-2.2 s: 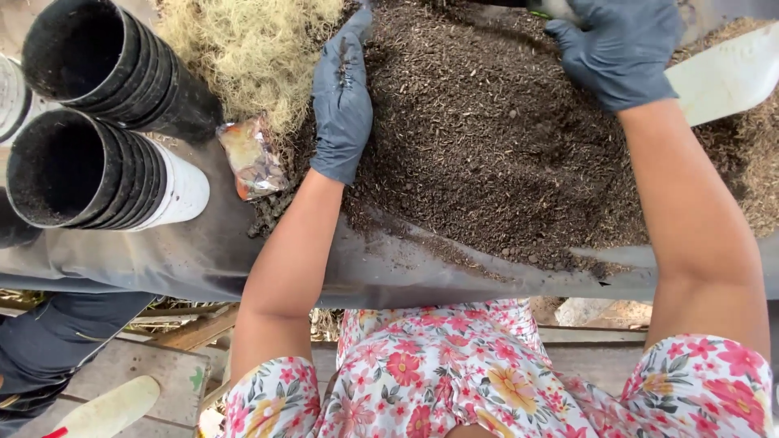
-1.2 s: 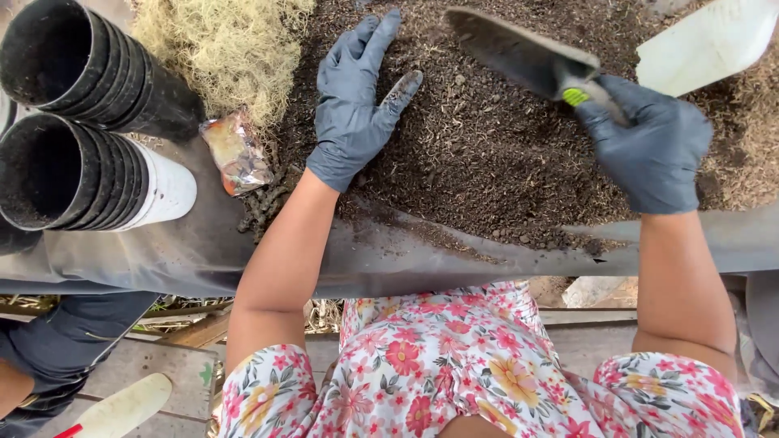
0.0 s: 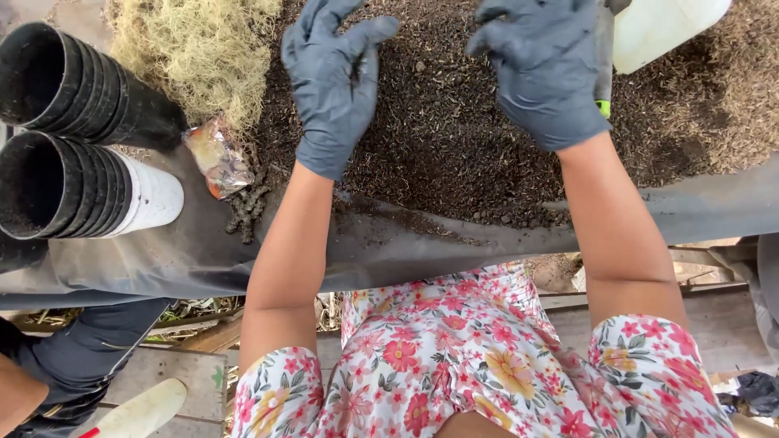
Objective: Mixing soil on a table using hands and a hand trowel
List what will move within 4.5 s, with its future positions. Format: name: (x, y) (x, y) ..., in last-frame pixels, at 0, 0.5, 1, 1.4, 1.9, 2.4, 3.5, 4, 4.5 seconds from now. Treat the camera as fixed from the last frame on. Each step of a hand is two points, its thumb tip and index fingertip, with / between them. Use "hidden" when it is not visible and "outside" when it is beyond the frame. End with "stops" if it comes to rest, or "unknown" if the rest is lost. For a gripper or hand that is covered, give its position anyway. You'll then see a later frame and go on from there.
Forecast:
metal hand trowel with grey and green handle: (605, 43) (600, 25) (524, 29) (593, 42) (552, 51) (542, 50) (551, 45) (564, 3) outside
pile of dark potting soil: (444, 116) (452, 116) (449, 118) (451, 116) (448, 118) (448, 121) (446, 113) (459, 106) (463, 101)
left hand: (376, 39)/(382, 3) (369, 55)/(368, 18) (348, 37)/outside (323, 44)/(289, 10) (349, 50)/(347, 8) (336, 59)/(320, 36) (343, 30)/(352, 1) (333, 31)/(321, 7) (317, 29)/(306, 4)
right hand: (498, 31)/(479, 41) (596, 61)/(619, 53) (548, 73)/(558, 70) (605, 95)/(624, 75) (553, 102)/(563, 93) (548, 95)/(553, 97) (560, 97)/(590, 70) (583, 33)/(572, 22) outside

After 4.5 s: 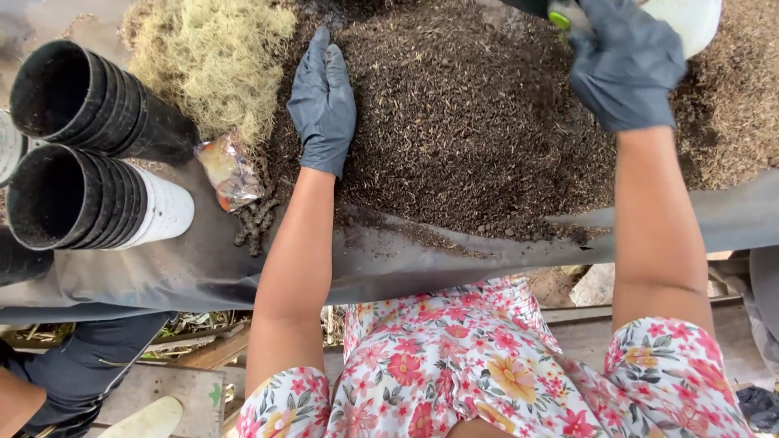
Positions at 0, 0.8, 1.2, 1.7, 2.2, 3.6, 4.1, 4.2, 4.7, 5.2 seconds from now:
metal hand trowel with grey and green handle: (554, 12) (483, 11) (542, 54) (562, 130) (490, 220) (456, 102) (463, 210) (456, 187) (533, 165) (526, 178)
pile of dark potting soil: (469, 122) (459, 126) (456, 128) (449, 134) (442, 127) (427, 142) (443, 128) stops
left hand: (332, 54)/(320, 31) (367, 57)/(370, 29) (328, 48)/(310, 24) (308, 50)/(296, 27) (273, 45)/(295, 25) (267, 78)/(299, 39) (277, 71)/(299, 43) (281, 68)/(299, 42) (288, 68)/(309, 39) (285, 70)/(306, 58)
right hand: (578, 11)/(582, 27) (520, 27)/(515, 7) (568, 86)/(586, 57) (595, 133)/(596, 119) (545, 223)/(511, 197) (474, 116)/(505, 128) (510, 206)/(493, 186) (508, 179)/(497, 166) (571, 173)/(574, 166) (563, 158)/(553, 150)

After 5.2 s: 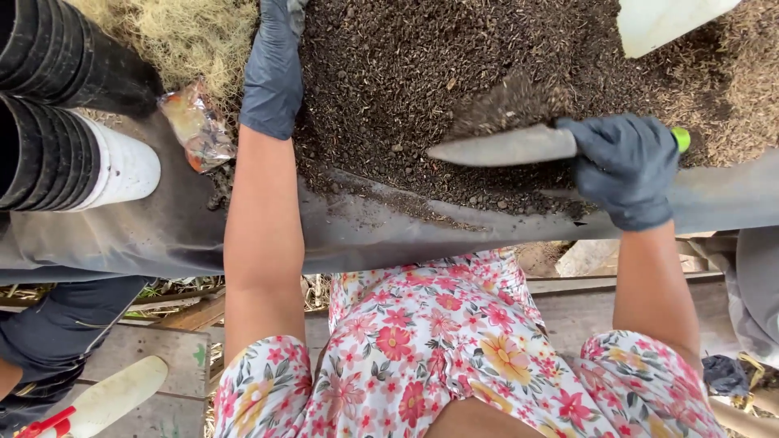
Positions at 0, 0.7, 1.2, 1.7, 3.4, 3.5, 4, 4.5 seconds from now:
metal hand trowel with grey and green handle: (529, 146) (639, 119) (592, 65) (591, 61) (588, 62) (589, 61) (596, 61) (593, 53)
left hand: (262, 4)/outside (331, 140)/(274, 81) (379, 102)/(304, 34) (338, 133)/(272, 83) outside (227, 2)/outside outside outside
right hand: (572, 126)/(562, 115) (642, 178)/(678, 156) (577, 129)/(602, 106) (598, 122)/(607, 101) (591, 137)/(611, 96) (592, 133)/(609, 97) (595, 136)/(619, 93) (600, 120)/(608, 101)

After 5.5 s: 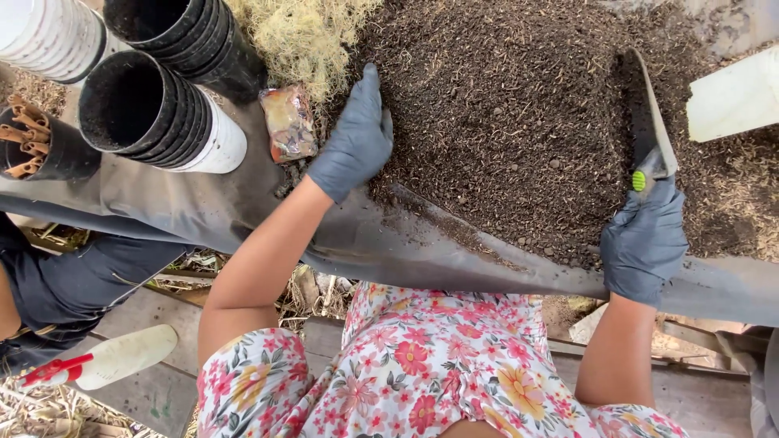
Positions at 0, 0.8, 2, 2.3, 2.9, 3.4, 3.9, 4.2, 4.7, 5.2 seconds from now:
metal hand trowel with grey and green handle: (650, 131) (649, 130) (601, 99) (574, 121) (613, 141) (577, 145) (616, 146) (578, 168) (592, 131) (569, 250)
pile of dark potting soil: (499, 128) (503, 127) (508, 138) (502, 134) (506, 135) (505, 134) (508, 137) (513, 136) (505, 138) (519, 139)
left hand: (381, 111)/(375, 73) outside (480, 115)/(488, 52) (439, 111)/(458, 70) (438, 68)/(443, 37) (428, 72)/(434, 43) (428, 72)/(435, 49) (427, 67)/(436, 47) stops
right hand: (643, 199)/(668, 171) (642, 201)/(670, 173) (626, 141)/(640, 159) (633, 154)/(634, 120) (641, 186)/(639, 161) (616, 185)/(601, 156) (649, 203)/(651, 161) (607, 204)/(601, 198) (627, 165)/(615, 155) (614, 274)/(608, 247)

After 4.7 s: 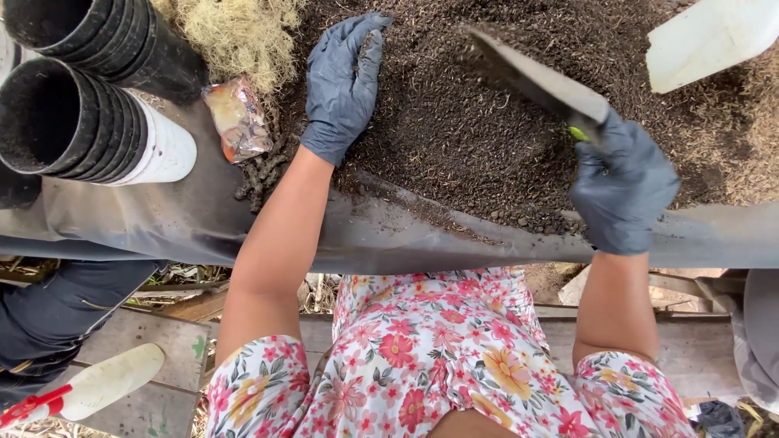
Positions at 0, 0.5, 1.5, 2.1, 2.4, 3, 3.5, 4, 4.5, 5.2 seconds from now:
metal hand trowel with grey and green handle: (560, 91) (549, 216) (500, 135) (546, 11) outside outside outside outside (544, 47) (642, 122)
pile of dark potting soil: (475, 109) (489, 109) (483, 97) (490, 99) (491, 93) (491, 99) (488, 95) (485, 100) (499, 109) (498, 97)
left hand: (373, 38)/(385, 18) (375, 38)/(388, 15) (355, 32)/(376, 10) (367, 37)/(379, 14) (368, 37)/(381, 18) (363, 33)/outside (355, 31)/outside (350, 31)/outside (418, 57)/(416, 16) outside
right hand: (597, 123)/(584, 114) (595, 235)/(586, 209) (550, 148)/(542, 147) (602, 7)/outside outside outside outside outside (581, 73)/(585, 86) (656, 162)/(662, 144)

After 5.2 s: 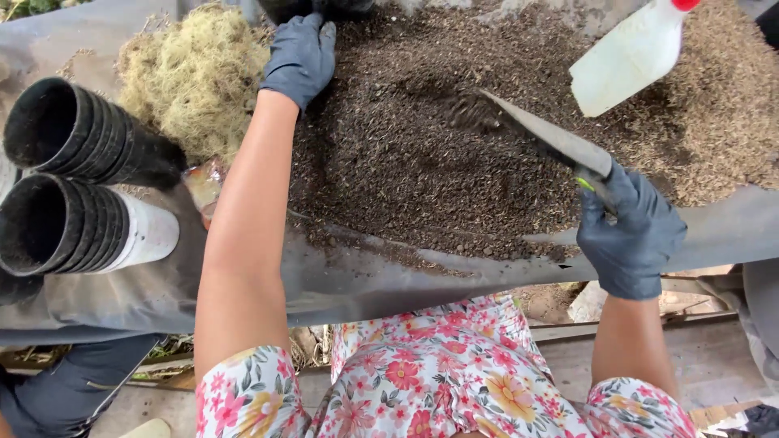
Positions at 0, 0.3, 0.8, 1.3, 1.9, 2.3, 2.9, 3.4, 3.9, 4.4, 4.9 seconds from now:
metal hand trowel with grey and green handle: (570, 146) (616, 151) (531, 82) (501, 110) (511, 120) (504, 115) (530, 231) (482, 131) (424, 170) (533, 127) (583, 111)
pile of dark potting soil: (444, 140) (452, 139) (443, 144) (442, 144) (430, 146) (420, 149) (435, 146) (421, 153) (427, 150) (441, 147) (449, 145)
left hand: (329, 26)/(321, 17) (382, 33)/(373, 31) (460, 50)/outside (391, 127)/(345, 72) (341, 114)/(328, 74) (317, 106)/(309, 72) (316, 103)/(322, 73) (284, 109)/(294, 76) (276, 118)/(281, 78) (411, 149)/(390, 91) (401, 138)/(351, 81)
right hand: (591, 178)/(590, 163) (619, 192)/(641, 173) (551, 136)/(554, 96) (524, 148)/(534, 114) (539, 158)/(542, 149) (528, 139)/(543, 136) (594, 226)/(552, 207) (521, 148)/(526, 150) (462, 174)/(462, 147) (537, 171)/(570, 153) (595, 159)/(613, 131)

